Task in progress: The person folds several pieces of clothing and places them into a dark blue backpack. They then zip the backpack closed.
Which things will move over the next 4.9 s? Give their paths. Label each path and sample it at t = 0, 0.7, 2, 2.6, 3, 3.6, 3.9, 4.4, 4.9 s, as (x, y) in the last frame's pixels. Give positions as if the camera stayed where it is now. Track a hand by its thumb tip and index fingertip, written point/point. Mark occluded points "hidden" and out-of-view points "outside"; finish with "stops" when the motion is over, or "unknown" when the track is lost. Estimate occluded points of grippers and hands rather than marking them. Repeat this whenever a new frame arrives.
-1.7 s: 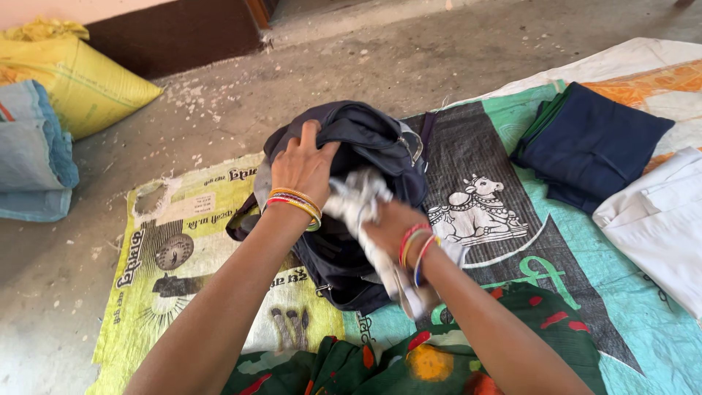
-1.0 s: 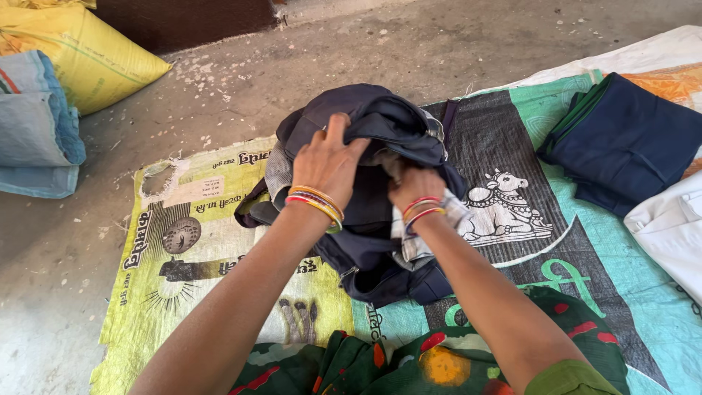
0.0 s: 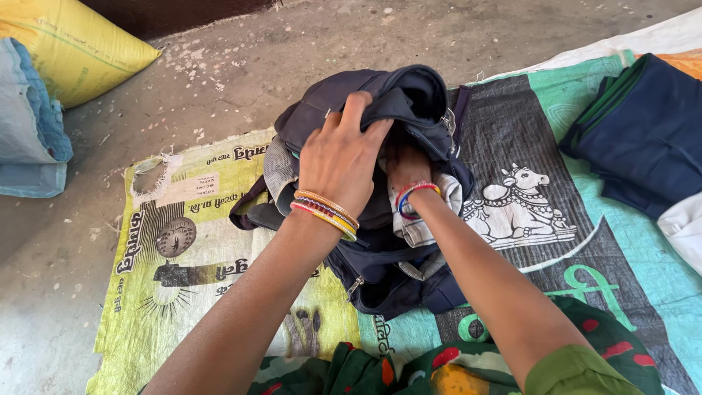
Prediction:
white checked cloth: (426, 203) (419, 191) (411, 204) (423, 188) (421, 196) (401, 177) (384, 191) (398, 187) (402, 191)
left hand: (362, 155)/(385, 122) (373, 141)/(391, 113) (390, 182)/(403, 162) (373, 177)/(397, 138) (378, 185)/(403, 151) (368, 161)/(397, 124) (345, 149)/(378, 110) (354, 153)/(387, 121) (344, 143)/(379, 112)
right hand: (383, 152)/(391, 150) (356, 181)/(348, 168) (410, 196)/(437, 165) (347, 190)/(344, 168) (338, 191)/(334, 176) (366, 233)/(367, 188) (387, 240)/(385, 184) (370, 178)/(367, 155) (340, 173)/(349, 145)

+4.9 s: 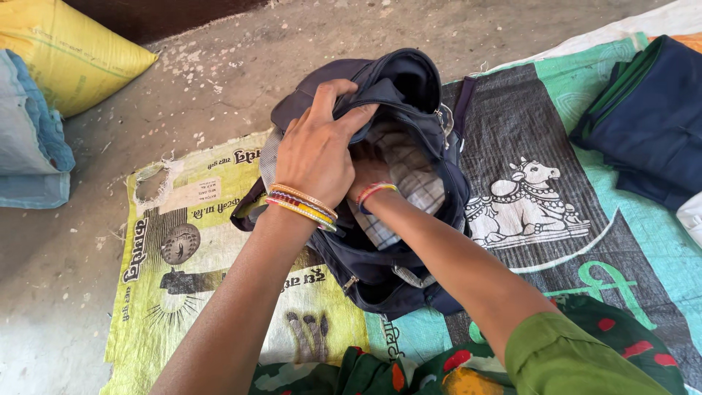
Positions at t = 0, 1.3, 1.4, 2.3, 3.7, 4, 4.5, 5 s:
dark blue backpack: (367, 184) (371, 190) (373, 190) (375, 183) (372, 180) (378, 177) (389, 176) (384, 167)
white checked cloth: (404, 189) (395, 208) (395, 208) (424, 198) (406, 213) (411, 214) (467, 223) (467, 223)
left hand: (339, 142)/(375, 108) (348, 167)/(381, 124) (349, 171)/(382, 127) (377, 189)/(399, 160) (366, 215)/(396, 178) (371, 221)/(400, 185) (424, 237)/(445, 218) (564, 219)/(593, 177)
right hand: (339, 173)/(347, 143) (364, 160)/(370, 131) (368, 165)/(374, 135) (338, 213)/(339, 177) (412, 231)/(419, 175) (419, 232)/(415, 192) (492, 168)/(484, 163) (645, 160)/(603, 184)

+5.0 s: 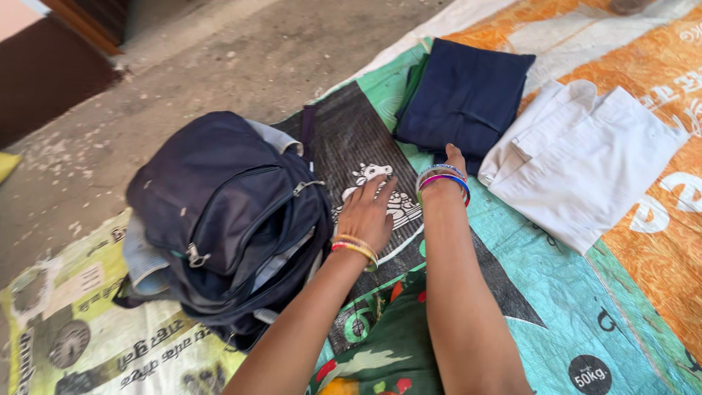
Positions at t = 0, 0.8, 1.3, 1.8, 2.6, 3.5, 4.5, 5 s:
dark blue backpack: (228, 225) (228, 225) (228, 225) (228, 225) (228, 225) (233, 224) (231, 242) (222, 240)
navy garment with green stripes: (463, 101) (473, 103) (405, 152) (394, 153) (398, 137) (350, 163) (253, 197) (230, 237)
left hand: (386, 216)/(393, 177) (431, 139)/(409, 131) (375, 203)/(355, 196) (374, 175)/(331, 169) (382, 199)/(365, 169) (252, 273)/(255, 240) (161, 220)/(162, 165) (120, 216)/(142, 168)
right hand: (453, 140)/(441, 164) (441, 146)/(428, 155) (415, 145)/(432, 133) (405, 151)/(463, 134) (354, 172)/(399, 152) (356, 151)/(357, 154) (254, 218)/(259, 183) (232, 286)/(232, 247)

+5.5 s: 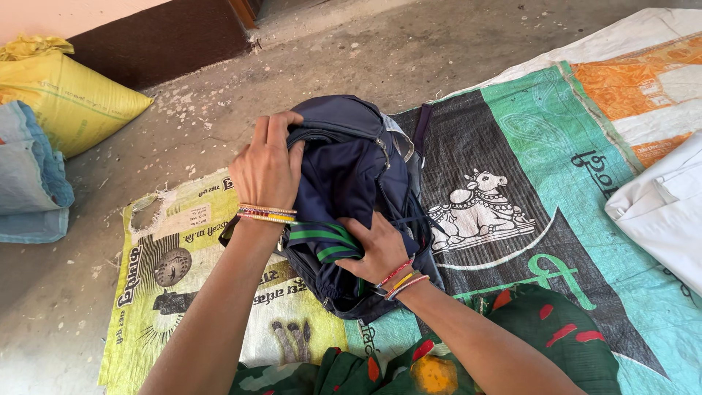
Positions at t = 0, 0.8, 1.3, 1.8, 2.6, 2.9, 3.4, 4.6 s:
dark blue backpack: (349, 203) (327, 197) (318, 211) (319, 210) (329, 209) (319, 193) (317, 197) (324, 208)
navy garment with green stripes: (338, 214) (333, 226) (332, 234) (370, 222) (331, 230) (330, 221) (333, 221) (344, 219)
left hand: (301, 144)/(295, 115) (301, 160)/(289, 151) (301, 171)/(292, 160) (324, 173)/(312, 165) (269, 158)/(282, 152) (272, 129)/(283, 119) (282, 133)/(294, 124) (292, 159)/(307, 144)
right hand: (340, 263)/(340, 221) (323, 224)/(328, 195) (318, 232)/(327, 191) (290, 214)/(288, 190) (322, 188)/(329, 165) (318, 186)/(321, 154) (315, 195)/(306, 167) (302, 260)/(288, 234)

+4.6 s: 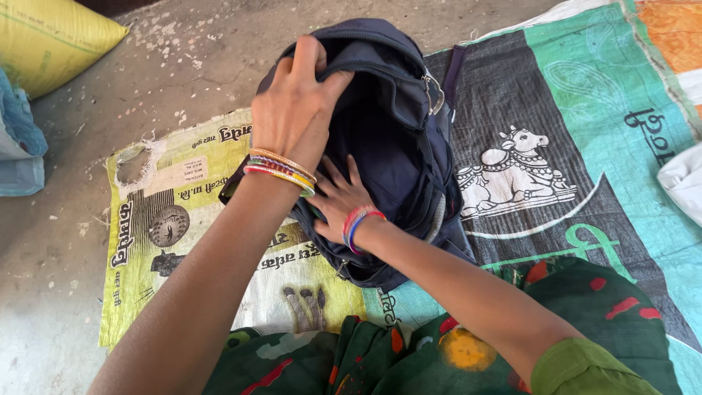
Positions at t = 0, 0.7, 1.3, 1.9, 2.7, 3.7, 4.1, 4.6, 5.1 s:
dark blue backpack: (364, 156) (387, 165) (397, 161) (388, 161) (379, 156) (363, 160) (371, 162) (386, 163) (375, 161)
navy garment with green stripes: (371, 176) (395, 189) (391, 194) (403, 201) (394, 194) (379, 214) (376, 228) (392, 208) (359, 203)
left hand: (330, 94)/(348, 76) (400, 113)/(424, 101) (362, 158)/(387, 142) (347, 214)/(350, 204) (353, 212)/(340, 185) (332, 160)/(327, 169) (327, 172)/(321, 177) (355, 206)/(360, 164) (317, 164)/(317, 101)
right hand: (323, 219)/(308, 189) (420, 166)/(431, 121) (397, 207)/(409, 190) (371, 280)/(385, 269) (371, 243)/(349, 237) (402, 184)/(396, 167) (391, 200)/(403, 171) (397, 147)/(383, 128) (342, 167)/(351, 147)

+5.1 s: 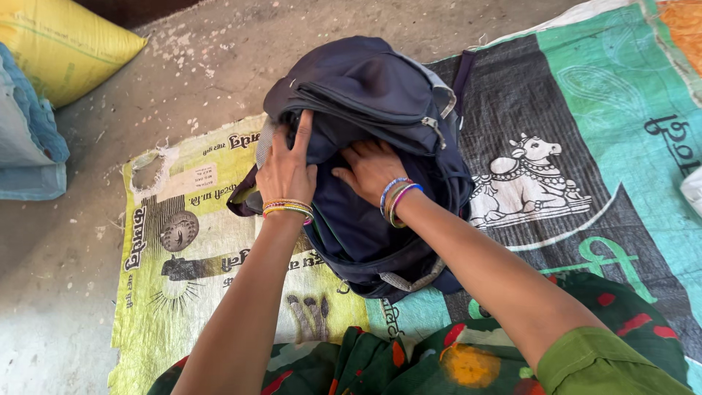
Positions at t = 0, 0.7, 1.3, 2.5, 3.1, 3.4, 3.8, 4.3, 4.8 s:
dark blue backpack: (367, 165) (365, 164) (367, 171) (385, 158) (393, 158) stops
navy garment with green stripes: (351, 208) (373, 187) (377, 196) (428, 207) stops
folded white shirt: (693, 192) (693, 192) (693, 192) (693, 192) (693, 192) (693, 192) outside (644, 169) (619, 170)
left hand: (309, 170)/(304, 108) (303, 166)/(307, 101) (311, 179)/(321, 114) (415, 257)/(406, 229) (553, 234)/(547, 192) (578, 245)/(593, 189) (599, 262)/(625, 194) (602, 162)/(561, 152) (585, 194)/(558, 161)
right hand: (334, 171)/(343, 151) (294, 207)/(291, 175) (329, 255)/(314, 232) (418, 240)/(433, 232) (532, 178)/(539, 172) (644, 158)/outside (697, 187)/outside (605, 210)/(612, 175) (690, 178)/outside

